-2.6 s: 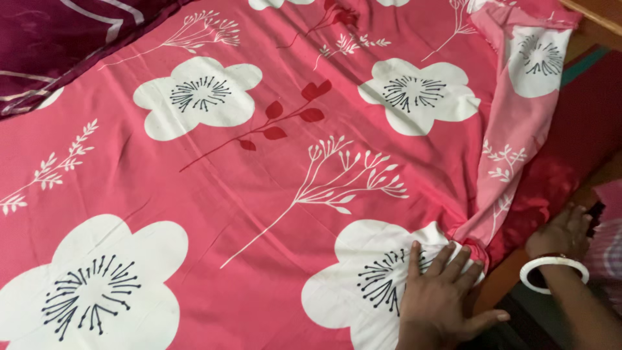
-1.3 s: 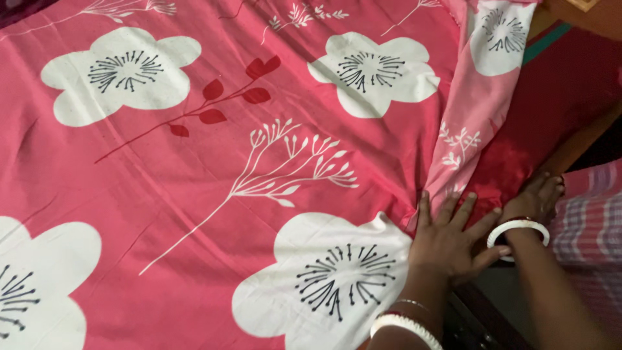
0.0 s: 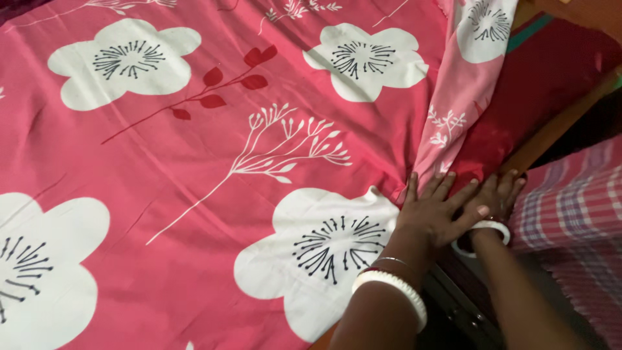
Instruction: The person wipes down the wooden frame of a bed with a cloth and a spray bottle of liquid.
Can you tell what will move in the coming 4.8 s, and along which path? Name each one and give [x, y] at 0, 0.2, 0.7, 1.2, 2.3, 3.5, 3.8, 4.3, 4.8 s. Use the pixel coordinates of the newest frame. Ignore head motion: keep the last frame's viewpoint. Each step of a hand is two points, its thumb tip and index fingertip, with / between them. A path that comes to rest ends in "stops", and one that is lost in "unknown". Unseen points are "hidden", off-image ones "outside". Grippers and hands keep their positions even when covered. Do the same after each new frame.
red cloth: hidden hidden hidden hidden hidden [386, 287] [382, 288] [376, 288] [370, 288]
left hand: [489, 215]/[474, 179] [480, 236]/[462, 197] [447, 263]/[433, 215] [445, 263]/[424, 211] [382, 321]/[377, 266] [388, 326]/[380, 274] [383, 332]/[374, 274] [388, 322]/[381, 268] outside/[346, 305]
right hand: [473, 182]/[497, 170] [454, 201]/[478, 184] [432, 225]/[459, 202] [481, 183]/[508, 160] [378, 279]/[407, 258] [379, 296]/[406, 271] [429, 238]/[458, 220] [414, 247]/[442, 226] [369, 289]/[400, 264]

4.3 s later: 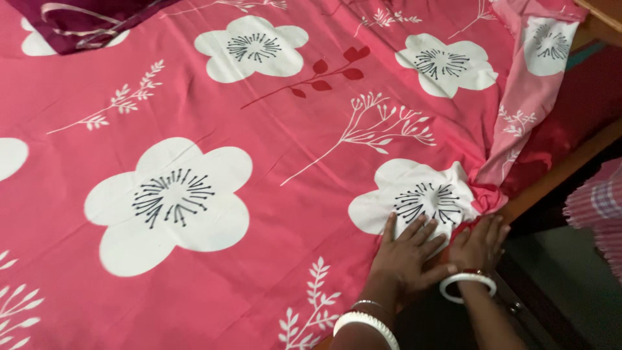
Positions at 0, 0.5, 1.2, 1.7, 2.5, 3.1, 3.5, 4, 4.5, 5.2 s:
red cloth: [431, 258] [426, 257] [330, 293] outside outside hidden hidden hidden hidden hidden
left hand: [453, 274]/[442, 236] [423, 311]/[413, 262] outside/[312, 292] outside outside outside outside outside outside outside
right hand: [464, 229]/[490, 214] [426, 257]/[454, 239] [328, 303]/[338, 270] outside outside outside outside outside outside outside

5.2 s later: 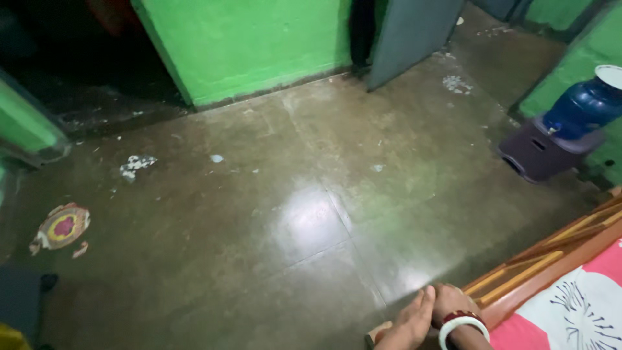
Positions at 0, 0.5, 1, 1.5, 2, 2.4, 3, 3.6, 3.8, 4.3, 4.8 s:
red cloth: hidden hidden [502, 332] outside outside outside outside outside outside outside outside
spray bottle of blue liquid: outside outside outside outside outside outside [592, 187] outside outside outside outside
left hand: [427, 290]/[425, 292] [450, 305]/[450, 303] [499, 302]/[519, 311] outside outside outside [577, 236]/[606, 187] outside outside outside [609, 220]/outside
right hand: [429, 295]/[435, 297] [440, 314]/[445, 305] [510, 313]/[508, 309] outside outside outside [613, 206]/outside outside outside outside [616, 209]/outside

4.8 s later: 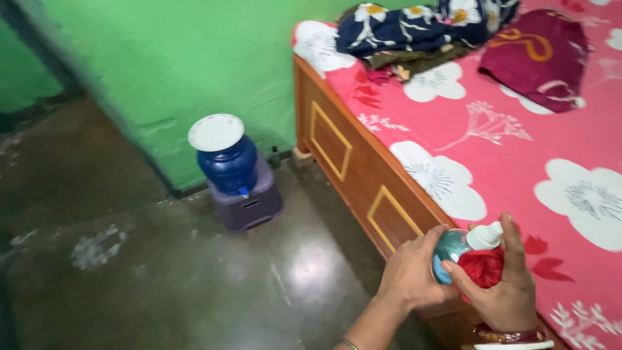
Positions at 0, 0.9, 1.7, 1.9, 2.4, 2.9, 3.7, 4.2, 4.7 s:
red cloth: [481, 269] [478, 311] [454, 306] [451, 314] [464, 315] [481, 320] [508, 309] [468, 323] [436, 309]
spray bottle of blue liquid: [454, 255] [454, 300] [444, 300] [431, 312] [439, 309] [456, 305] [486, 291] [451, 308] [410, 306]
left hand: [462, 287]/[446, 226] [451, 321]/[448, 277] [436, 321]/[439, 278] [422, 333]/[432, 289] [434, 328]/[446, 286] [455, 314]/[461, 282] [471, 285]/[476, 270] [452, 326]/[451, 285] [413, 314]/[424, 285]
right hand: [448, 270]/[507, 216] [464, 295]/[486, 281] [439, 304]/[455, 297] [444, 299]/[460, 290] [459, 304]/[476, 296] [478, 306]/[501, 302] [492, 296]/[516, 287] [463, 310]/[483, 303] [429, 300]/[443, 288]

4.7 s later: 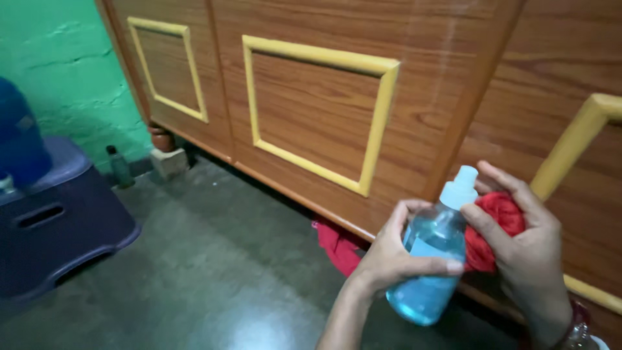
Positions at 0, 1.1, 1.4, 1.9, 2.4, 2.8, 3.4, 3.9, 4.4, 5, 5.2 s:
red cloth: [492, 227] [442, 233] [433, 222] [438, 227] [473, 211] [468, 217] [447, 251] [459, 245] [448, 217] [448, 231] [448, 226]
spray bottle of blue liquid: [431, 258] [407, 245] [409, 246] [404, 240] [427, 235] [438, 252] [412, 264] [402, 279] [424, 289] [424, 291] [424, 296]
left hand: [451, 269]/[430, 211] [428, 272]/[386, 182] [433, 270]/[400, 191] [426, 269]/[397, 199] [446, 269]/[409, 199] [469, 277]/[431, 183] [420, 248]/[408, 174] [431, 241]/[421, 182] [449, 249]/[438, 201] [446, 249]/[437, 205] [448, 246]/[443, 210]
right hand: [465, 214]/[477, 169] [443, 205]/[431, 186] [457, 190]/[437, 185] [415, 223]/[421, 189] [449, 201]/[470, 171] [441, 208]/[465, 187] [420, 264]/[415, 211] [440, 240]/[453, 197] [467, 189]/[447, 180] [454, 198]/[441, 201] [466, 197]/[450, 203]

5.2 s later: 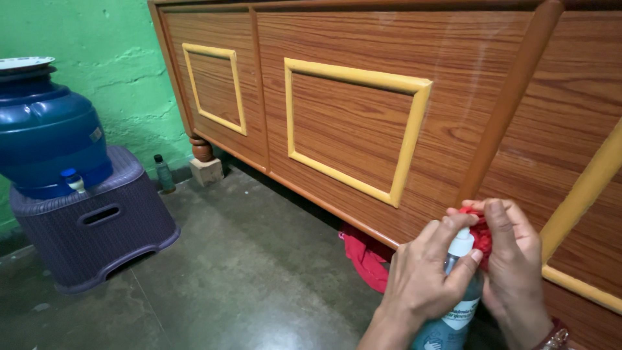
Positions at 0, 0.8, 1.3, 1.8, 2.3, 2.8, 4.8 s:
red cloth: [478, 233] [479, 226] [482, 224] [499, 235] [556, 235] [604, 224] hidden
spray bottle of blue liquid: [455, 301] [455, 301] [455, 302] [458, 297] [479, 275] [541, 278] outside
left hand: [480, 251]/[474, 214] [477, 255]/[468, 214] [477, 257]/[468, 212] [480, 255]/[470, 210] [530, 274]/[458, 163] [583, 332]/[508, 213] outside
right hand: [498, 204]/[481, 210] [481, 207]/[468, 206] [477, 208]/[465, 207] [486, 209]/[483, 220] [516, 219]/[531, 195] [535, 220]/[613, 180] unknown

